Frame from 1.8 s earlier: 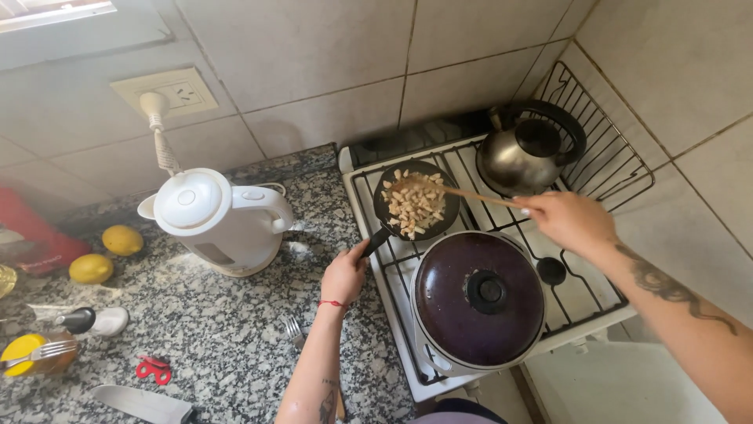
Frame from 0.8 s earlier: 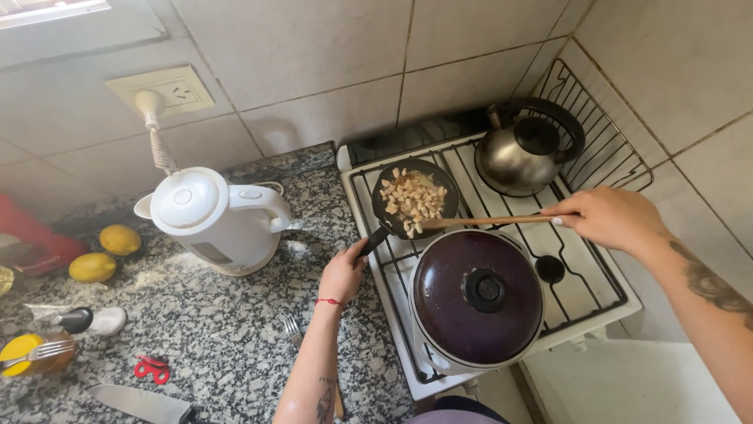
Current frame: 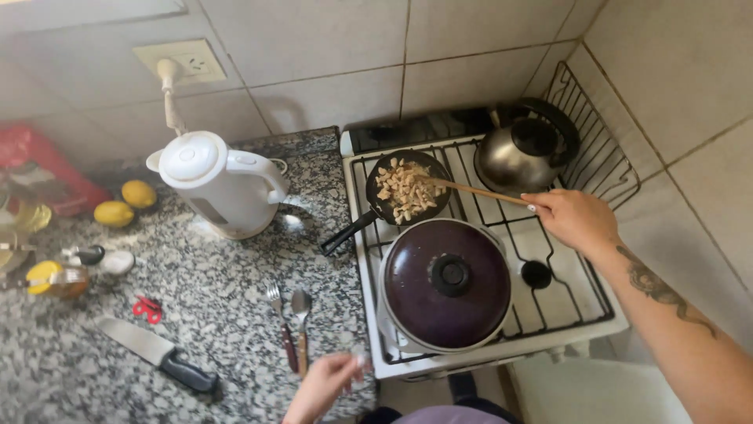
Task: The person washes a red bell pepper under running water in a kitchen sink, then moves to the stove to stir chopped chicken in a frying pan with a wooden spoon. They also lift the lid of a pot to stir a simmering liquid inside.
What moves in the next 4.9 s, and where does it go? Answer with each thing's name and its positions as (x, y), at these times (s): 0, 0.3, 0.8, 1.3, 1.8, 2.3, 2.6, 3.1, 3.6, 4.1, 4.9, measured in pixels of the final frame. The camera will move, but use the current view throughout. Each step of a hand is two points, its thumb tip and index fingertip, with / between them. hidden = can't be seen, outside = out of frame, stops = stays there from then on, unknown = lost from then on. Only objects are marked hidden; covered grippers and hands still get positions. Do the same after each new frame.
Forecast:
long wooden spoon: (482, 193) (486, 186) (505, 186) (498, 190) (494, 189) (494, 194) (494, 197) (498, 197) (452, 183) (425, 185) (418, 188)
left hand: (362, 359)/(364, 380) (459, 391)/(467, 393) (463, 364)/(470, 363) (463, 363)/(467, 366) (459, 363)/(461, 367) (467, 370)/(474, 381) (470, 375)/(473, 381) (366, 401)/(380, 400) (338, 255)/(329, 236) (351, 236)/(351, 222) (353, 237)/(353, 225)
right hand: (539, 205)/(523, 199) (541, 199)/(526, 192) (560, 203)/(545, 196) (554, 205)/(539, 197) (549, 206)/(535, 197) (550, 213)/(535, 203) (550, 212)/(536, 203) (548, 197)/(529, 195) (515, 198)/(500, 190) (497, 208)/(476, 203) (476, 211)/(462, 206)

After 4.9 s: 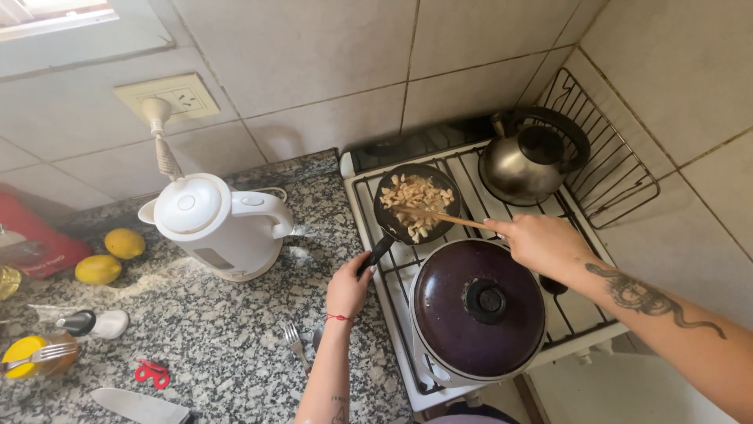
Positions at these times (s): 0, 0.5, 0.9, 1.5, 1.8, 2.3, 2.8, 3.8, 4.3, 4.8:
long wooden spoon: (456, 220) (472, 207) (489, 210) (495, 211) (506, 213) (516, 208) (350, 326) (343, 330) stops
left hand: (374, 267)/(371, 253) (373, 268)/(369, 253) (373, 269)/(369, 251) (370, 272)/(368, 254) (372, 265)/(369, 248) (363, 277)/(355, 254) (300, 381)/(303, 379) outside outside outside
right hand: (514, 236)/(493, 230) (533, 228)/(512, 220) (555, 238)/(531, 218) (562, 240)/(537, 222) (571, 243)/(549, 227) (586, 247)/(568, 233) (410, 376)/(395, 353) outside outside outside

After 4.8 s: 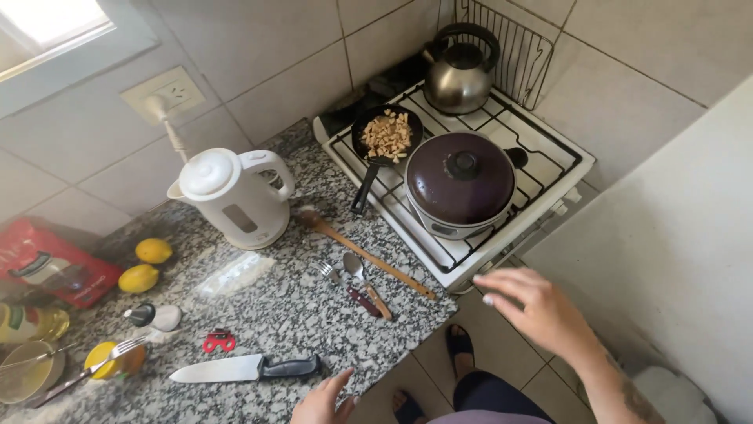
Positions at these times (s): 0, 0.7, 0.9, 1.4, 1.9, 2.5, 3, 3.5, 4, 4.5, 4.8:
purple pot lid: (460, 177) (463, 170) (467, 168) (543, 124) (524, 145) stops
metal spoon with wooden handle: (367, 285) (367, 285) (367, 285) (367, 285) (367, 285) (416, 241) (474, 158) (478, 191) (458, 171) (478, 168) (480, 169)
left hand: (358, 395)/(354, 370) (412, 312)/(401, 296) (400, 318)/(390, 300) (388, 327)/(384, 316) (376, 287)/(370, 302) (436, 248)/(439, 244) (393, 315)/(393, 305) (400, 322)/(401, 311) (402, 325)/(402, 314) (411, 318)/(412, 309) (417, 313)/(418, 303)
right hand: (491, 303)/(477, 280) (463, 175)/(452, 158) (467, 165)/(460, 155) (545, 115)/(548, 105) (528, 127)/(534, 112) (470, 225)/(453, 226) (490, 160)/(479, 157) (500, 177)/(482, 180) (469, 169)/(460, 169) (498, 154)/(478, 158) (495, 164)/(485, 161)

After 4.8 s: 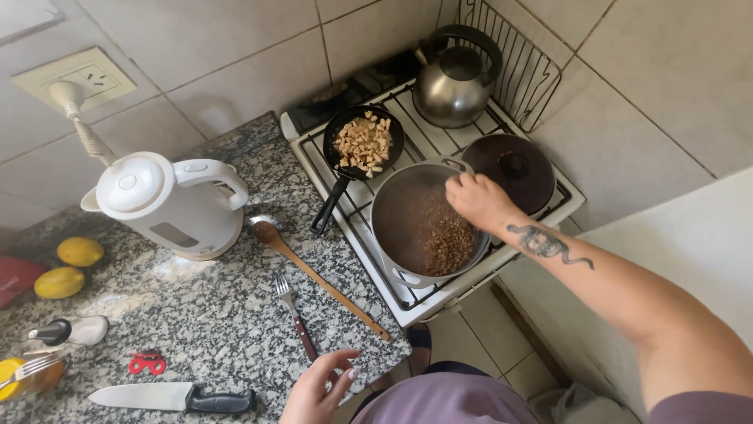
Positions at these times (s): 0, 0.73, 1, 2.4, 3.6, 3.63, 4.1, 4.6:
metal spoon with wooden handle: (453, 200) (461, 208) (463, 210) (479, 237) (478, 231) (479, 228) hidden hidden
left hand: (355, 371)/(360, 354) (342, 384)/(347, 364) (339, 382)/(343, 366) (412, 249)/(411, 246) (442, 251)/(446, 256) (449, 271)/(456, 281) unknown
right hand: (469, 197)/(459, 193) (424, 204)/(430, 207) (481, 213)/(474, 210) (506, 247)/(493, 239) (508, 241)/(493, 232) (509, 239)/(497, 228) (439, 232)/(436, 235) (485, 223)/(477, 223)

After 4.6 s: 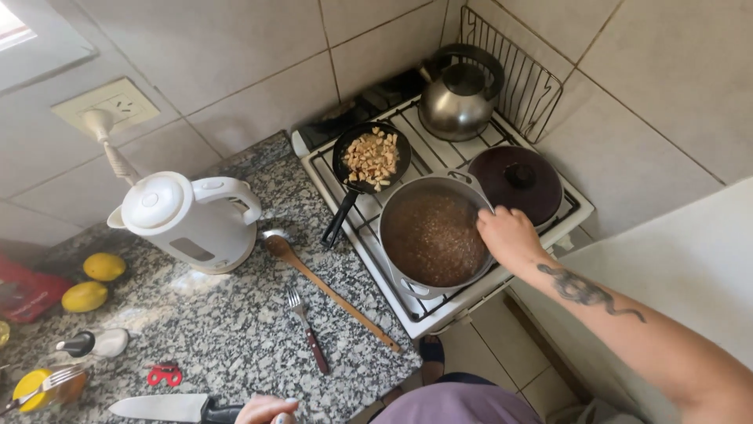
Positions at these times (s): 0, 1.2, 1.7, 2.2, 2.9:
metal spoon with wooden handle: hidden (470, 266) (466, 263) (463, 259) (494, 236)
left hand: (288, 414)/(296, 405) (301, 409)/(310, 400) (302, 412)/(311, 404) (310, 399)/(319, 394) (309, 396)/(318, 390)
right hand: (494, 234)/(487, 234) (499, 263)/(479, 258) (449, 213)/(438, 213) (494, 262)/(480, 258) (517, 266)/(510, 248)

